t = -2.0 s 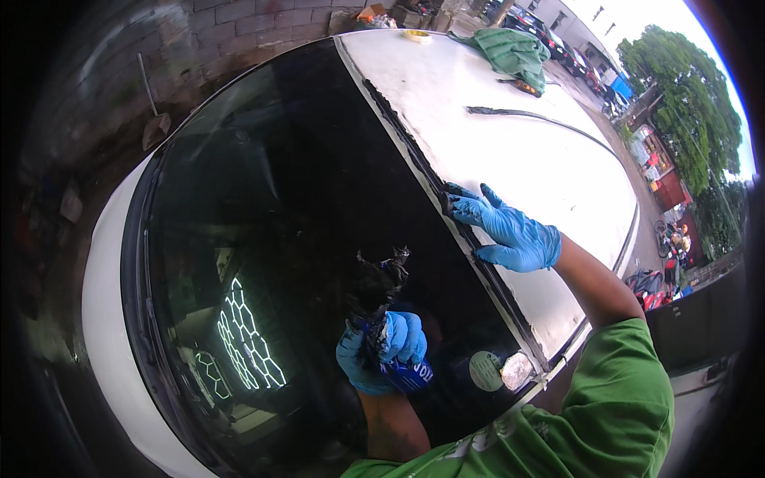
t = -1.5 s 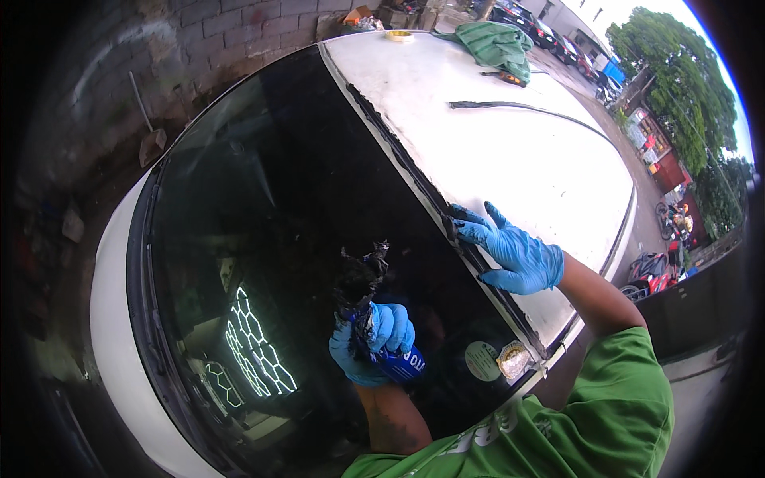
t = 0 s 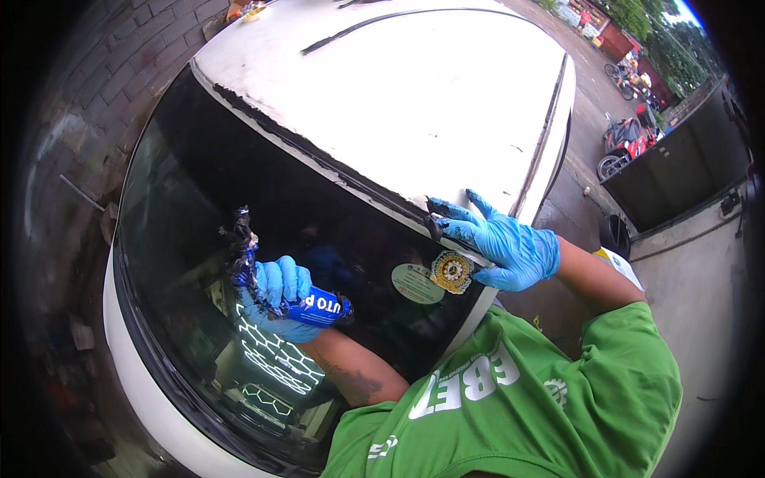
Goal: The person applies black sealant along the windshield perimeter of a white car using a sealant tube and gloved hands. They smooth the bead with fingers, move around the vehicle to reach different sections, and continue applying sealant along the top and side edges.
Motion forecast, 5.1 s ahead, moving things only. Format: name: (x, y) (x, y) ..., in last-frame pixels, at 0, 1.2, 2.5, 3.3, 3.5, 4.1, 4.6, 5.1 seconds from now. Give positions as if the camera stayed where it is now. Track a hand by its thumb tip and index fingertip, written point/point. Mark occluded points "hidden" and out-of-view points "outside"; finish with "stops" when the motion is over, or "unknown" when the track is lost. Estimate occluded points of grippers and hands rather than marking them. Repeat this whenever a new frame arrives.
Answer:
right hand: (485, 276)/(439, 223) (549, 274)/(531, 209) (549, 219)/(500, 174) (579, 220)/(571, 177) (562, 249)/(555, 212) (558, 253)/(549, 222) (567, 237)/(566, 192) (560, 225)/(565, 178)

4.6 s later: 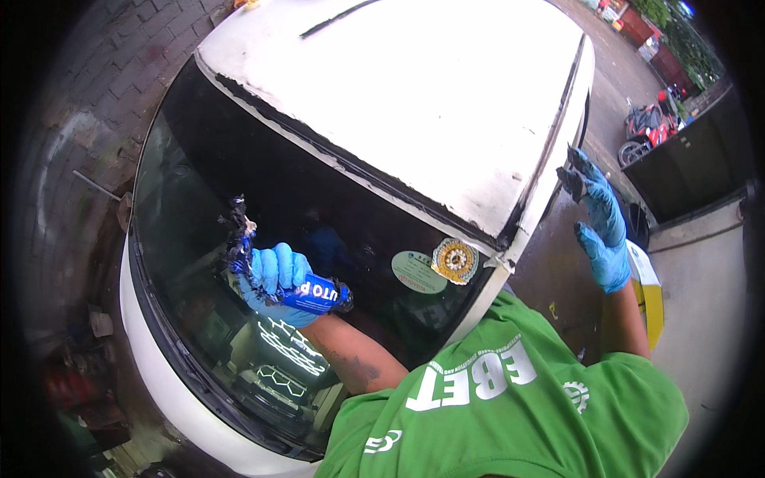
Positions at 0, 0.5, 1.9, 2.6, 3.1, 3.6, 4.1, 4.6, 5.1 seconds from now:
blue sealant tube: (281, 286) (280, 286) (286, 279) (310, 295) (323, 283) (509, 474) (567, 390) (637, 346) (661, 333)
left hand: (240, 265)/(257, 284) (240, 265)/(259, 285) (244, 256)/(261, 277) (272, 277)/(279, 297) (274, 253)/(287, 288) outside (562, 404)/(563, 391) (641, 359)/(634, 357) (666, 337)/(660, 340)
right hand: (580, 231)/(581, 180) (573, 217)/(580, 165) (633, 219)/(645, 172) (634, 224)/(650, 192) (664, 180)/(663, 150) (640, 189)/(650, 168) (597, 262)/(585, 252) (589, 305)/(574, 321) (633, 369)/(630, 387)

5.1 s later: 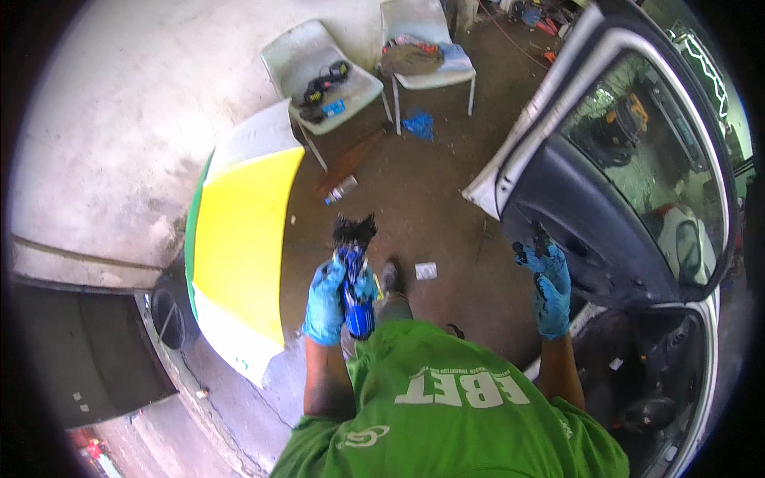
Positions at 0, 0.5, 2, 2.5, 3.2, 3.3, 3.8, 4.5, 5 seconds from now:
blue sealant tube: (355, 281) (266, 145) (557, 19) (628, 66) (679, 100) (684, 105) (707, 127) (736, 201) (744, 249)
left hand: (338, 262)/(356, 263) (251, 136)/(267, 147) (561, 15)/(560, 22) (631, 63)/(631, 68) (681, 95)/(679, 99) (686, 103)/(684, 107) (708, 124)/(706, 126) (739, 201)/(736, 203) (746, 250)/(744, 252)
right hand: (538, 278)/(543, 239) (447, 102)/(456, 80) (627, 125)/(637, 140) (679, 148)/(687, 156) (728, 180)/(731, 187) (731, 188)/(735, 195) (740, 206)/(743, 213) (733, 242)/(734, 251) (741, 277)/(742, 283)

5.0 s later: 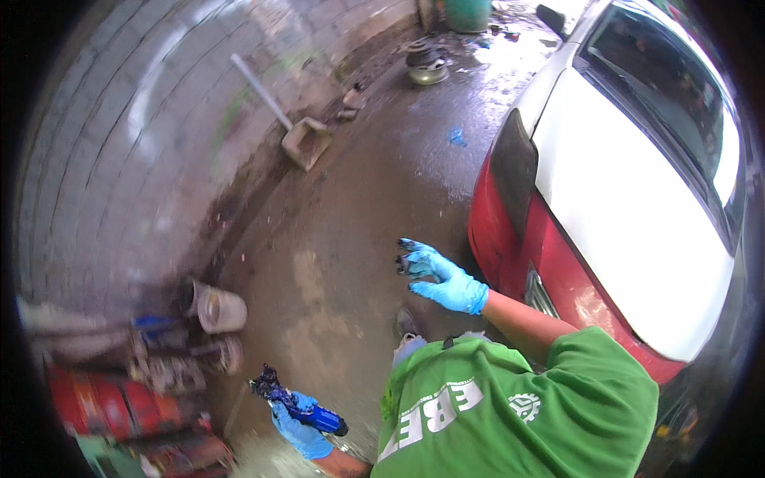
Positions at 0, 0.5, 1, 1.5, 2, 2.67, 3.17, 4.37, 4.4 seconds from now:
blue sealant tube: (299, 409) (311, 134) (365, 34) outside outside outside outside stops
left hand: (274, 403)/(288, 397) (300, 115)/(312, 126) (359, 25)/(367, 31) outside outside outside unknown
right hand: (414, 289)/(405, 264) (481, 127)/(488, 113) (483, 16)/(490, 7) outside outside outside (667, 32)/(675, 32) (678, 44)/(685, 47) (678, 44)/(685, 47)

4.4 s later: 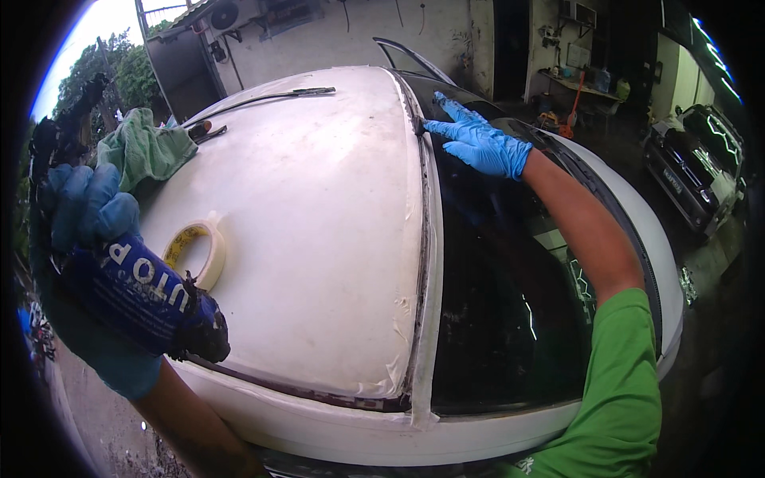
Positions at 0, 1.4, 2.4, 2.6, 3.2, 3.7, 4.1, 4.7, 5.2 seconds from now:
right hand: (447, 146)/(424, 123) (455, 119)/(430, 110) (441, 148)/(429, 137) (442, 151)/(430, 139) (447, 165)/(438, 155) (447, 123)/(421, 108) (446, 135)/(419, 128) (444, 149)/(421, 131) (450, 177)/(423, 144)

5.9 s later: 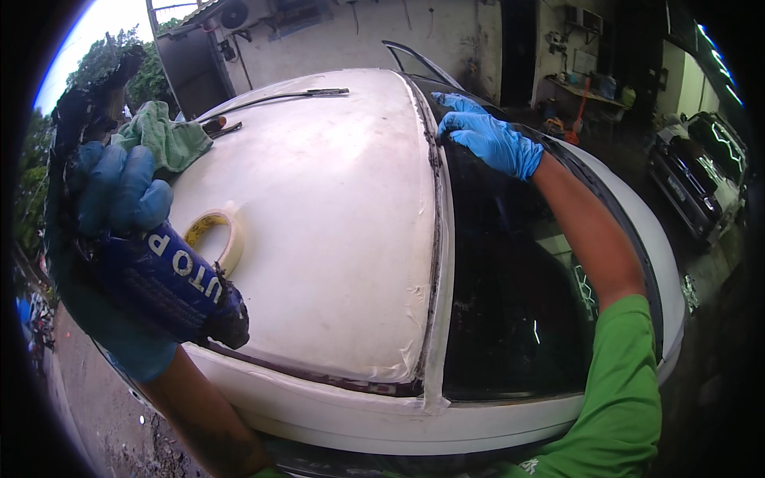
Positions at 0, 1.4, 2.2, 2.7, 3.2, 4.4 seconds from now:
left hand: (63, 183)/(77, 184) (56, 196)/(76, 170) (59, 196)/(78, 178) (53, 192)/(74, 191) (58, 196)/(74, 184) (53, 200)/(86, 158)
right hand: (455, 138)/(444, 138) (467, 185)/(460, 188) (452, 171)/(437, 171) (467, 193)/(443, 202) (468, 196)/(438, 152) (479, 180)/(443, 183)

